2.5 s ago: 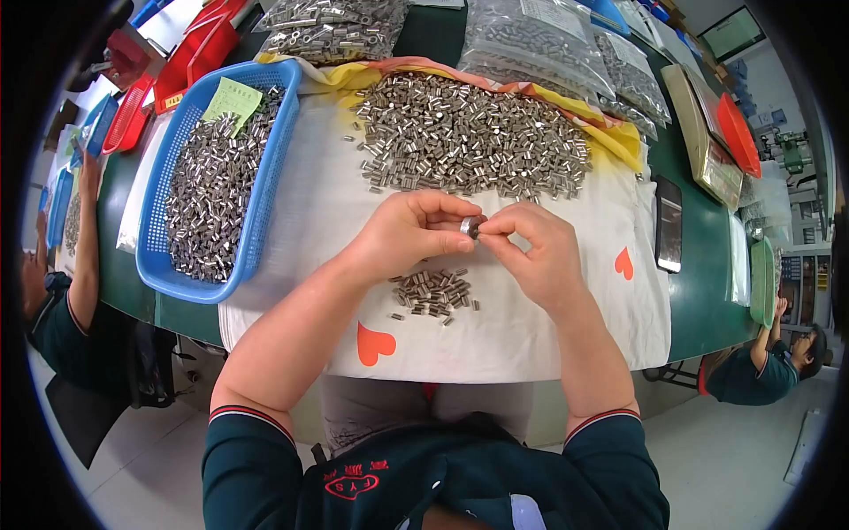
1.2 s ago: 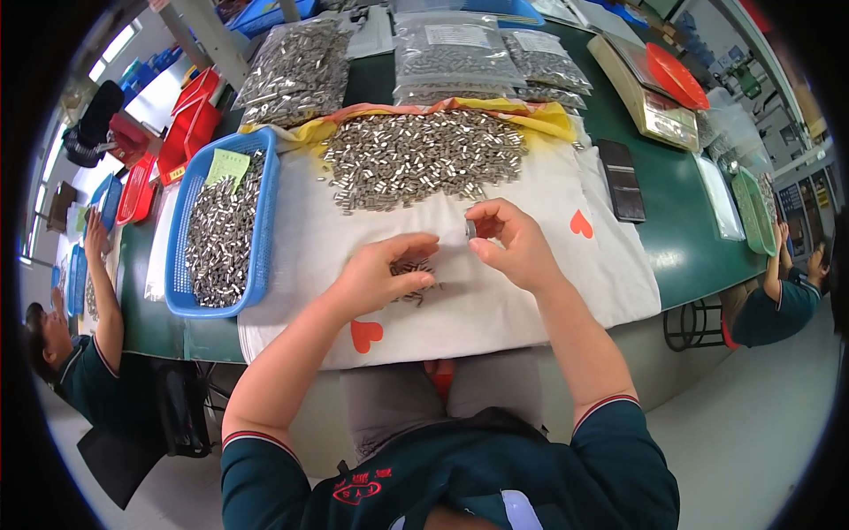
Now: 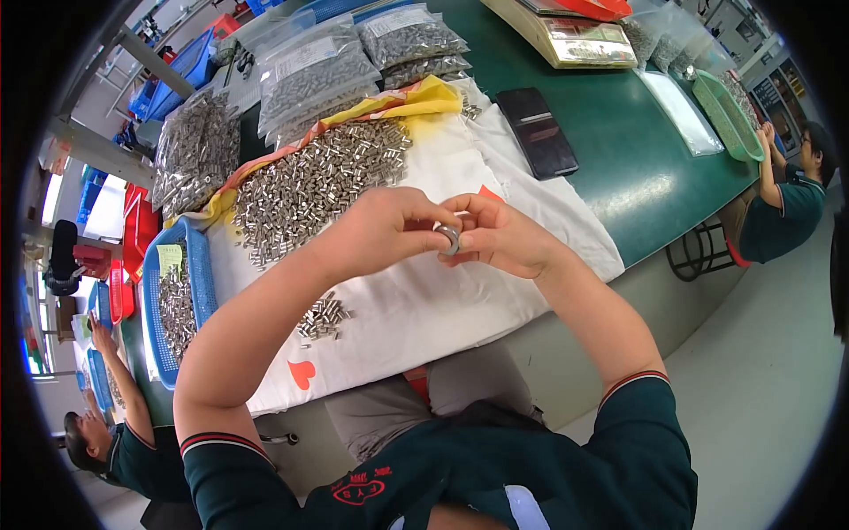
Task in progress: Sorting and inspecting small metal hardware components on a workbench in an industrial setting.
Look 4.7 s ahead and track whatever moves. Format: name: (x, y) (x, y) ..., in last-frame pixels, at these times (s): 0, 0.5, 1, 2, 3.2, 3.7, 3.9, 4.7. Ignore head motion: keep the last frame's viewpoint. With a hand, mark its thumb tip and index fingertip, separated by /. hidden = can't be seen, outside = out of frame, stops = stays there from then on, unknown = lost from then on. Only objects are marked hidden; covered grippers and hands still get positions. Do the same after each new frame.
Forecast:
round steel ring gauge: (447, 240) (445, 204) (370, 211) (350, 297) (333, 284) (325, 273) (323, 268) (329, 264)
left hand: (438, 245)/(451, 226) (449, 219)/(455, 195) (377, 230)/(375, 201) (353, 319)/(354, 294) (336, 300)/(335, 274) (327, 289)/(326, 261) (326, 286)/(324, 257) (331, 279)/(328, 255)
right hand: (457, 241)/(439, 220) (465, 194)/(439, 194) (510, 76)/(484, 84) (357, 229)/(353, 222) (343, 244)/(341, 234) (368, 221)/(371, 217) (353, 235)/(354, 232) (334, 267)/(332, 263)

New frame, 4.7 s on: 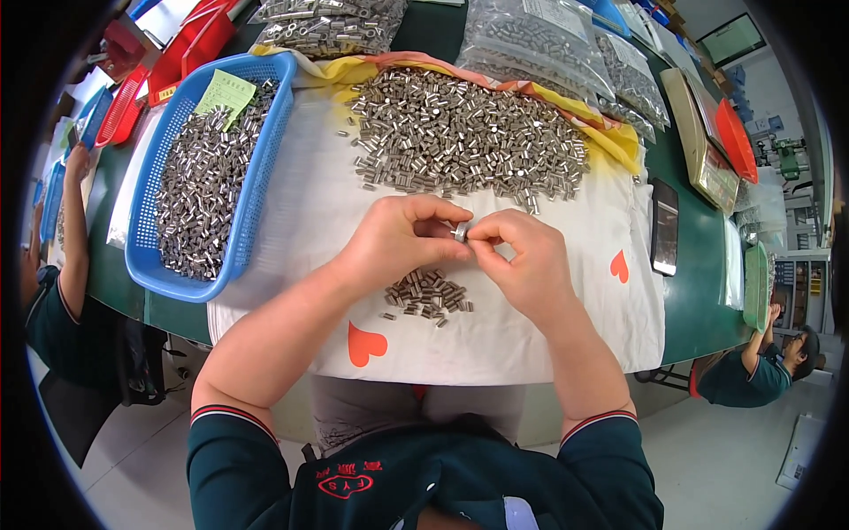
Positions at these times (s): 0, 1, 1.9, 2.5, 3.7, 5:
round steel ring gauge: (462, 232) (459, 247) (461, 239) (462, 253) (459, 235) (460, 241)
left hand: (459, 250)/(461, 220) (454, 274)/(467, 239) (463, 258)/(467, 226) (457, 276)/(466, 243) (459, 256)/(462, 224) (457, 262)/(467, 228)
right hand: (480, 243)/(485, 239) (536, 215)/(536, 213) (475, 246)/(477, 233) (520, 208)/(522, 205) (477, 244)/(479, 239) (490, 246)/(494, 239)

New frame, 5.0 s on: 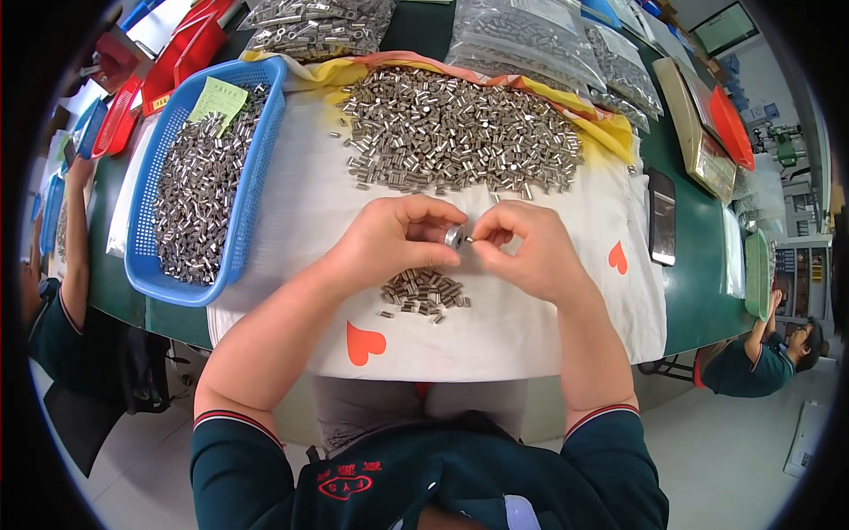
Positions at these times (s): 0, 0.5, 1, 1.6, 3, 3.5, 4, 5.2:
round steel ring gauge: (455, 237) (459, 236) (452, 230) (452, 232) (456, 228) (461, 259) (460, 242) (460, 231)
left hand: (452, 258)/(461, 224) (455, 258)/(459, 225) (454, 249)/(454, 216) (455, 248)/(460, 220) (457, 248)/(458, 216) (462, 279)/(465, 247) (457, 263)/(466, 231) (455, 249)/(459, 216)
right hand: (485, 241)/(488, 234) (475, 244)/(486, 242) (471, 241)/(477, 234) (466, 240)/(466, 236) (474, 239)/(476, 234) (489, 234)/(487, 223) (511, 207)/(511, 202) (474, 241)/(475, 235)

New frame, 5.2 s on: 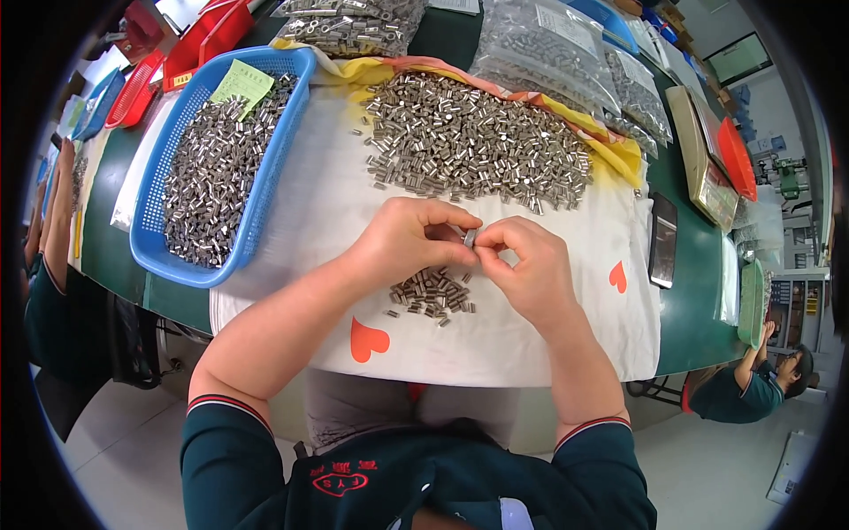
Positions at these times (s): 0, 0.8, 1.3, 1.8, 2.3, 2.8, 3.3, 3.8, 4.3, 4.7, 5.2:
round steel ring gauge: (471, 238) (474, 243) (471, 234) (472, 232) (476, 265) (473, 251) (469, 238) (471, 234) (474, 279) (469, 239) (470, 233)
left hand: (465, 255)/(471, 224) (471, 265)/(481, 232) (470, 251)/(480, 217) (470, 253)/(473, 222) (469, 286)/(479, 253) (468, 271)/(479, 239) (466, 256)/(474, 225) (468, 254)/(475, 224) (466, 300)/(477, 266) (463, 261)/(474, 229) (466, 253)/(471, 222)
right hand: (485, 249)/(486, 243) (517, 209)/(514, 204) (494, 236)/(493, 229) (491, 244)/(491, 236) (539, 209)/(542, 202) (523, 222)/(523, 212) (486, 249)/(486, 240) (487, 247)/(489, 240) (546, 213)/(549, 210) (520, 228)/(518, 224) (486, 244)/(489, 240)

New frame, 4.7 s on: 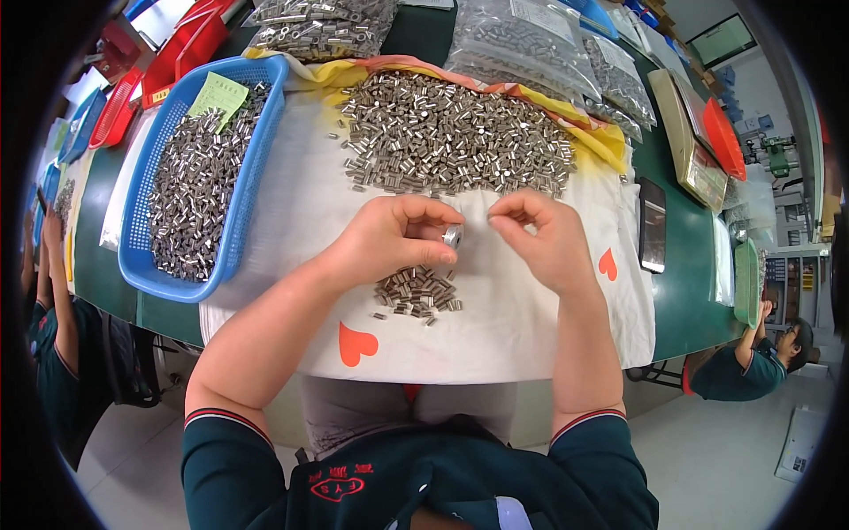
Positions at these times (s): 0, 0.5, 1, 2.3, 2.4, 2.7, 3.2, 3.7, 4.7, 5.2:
round steel ring gauge: (452, 236) (452, 229) (459, 263) (456, 234) (453, 232) (453, 245) (456, 256) (451, 226) stops
small metal cylinder: hidden hidden hidden hidden hidden hidden (485, 208) (467, 217) (455, 235) hidden
left hand: (447, 258)/(457, 225) (449, 250)/(453, 218) (453, 282)/(462, 249) (452, 251)/(455, 220) (451, 251)/(452, 220) (453, 261)/(458, 231) (452, 276)/(460, 244) (450, 248)/(455, 215) stops
right hand: (503, 221)/(502, 217) (469, 240)/(472, 235) (504, 213)/(514, 209) (471, 241)/(469, 234) (471, 242)/(469, 235) (473, 242)/(478, 233) (495, 212)/(501, 211) (482, 222)/(480, 215) (467, 242)/(468, 235) (465, 241)/(468, 238)

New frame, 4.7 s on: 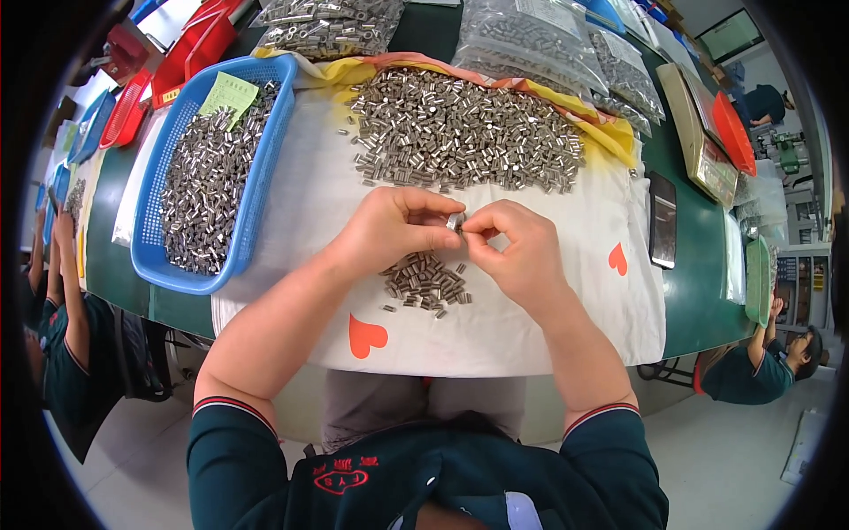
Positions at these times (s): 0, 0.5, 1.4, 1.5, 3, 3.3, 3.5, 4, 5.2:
round steel ring gauge: (455, 221) (461, 225) (461, 277) (463, 284) (452, 224) (462, 252) (460, 248) (452, 219) (440, 194)
left hand: (455, 238)/(458, 211) (456, 240)/(459, 210) (454, 297)/(467, 263) (455, 305)/(469, 272) (451, 239)/(457, 211) (456, 273)/(464, 242) (456, 270)/(465, 240) (449, 231)/(455, 203) (443, 219)/(450, 191)
right hand: (475, 235)/(476, 229) (474, 235)/(476, 231) (482, 184)/(477, 173) (494, 187)/(490, 178) (469, 233)/(470, 224) (491, 195)/(491, 187) (479, 197)/(477, 189) (472, 228)/(470, 219) (538, 259)/(535, 247)

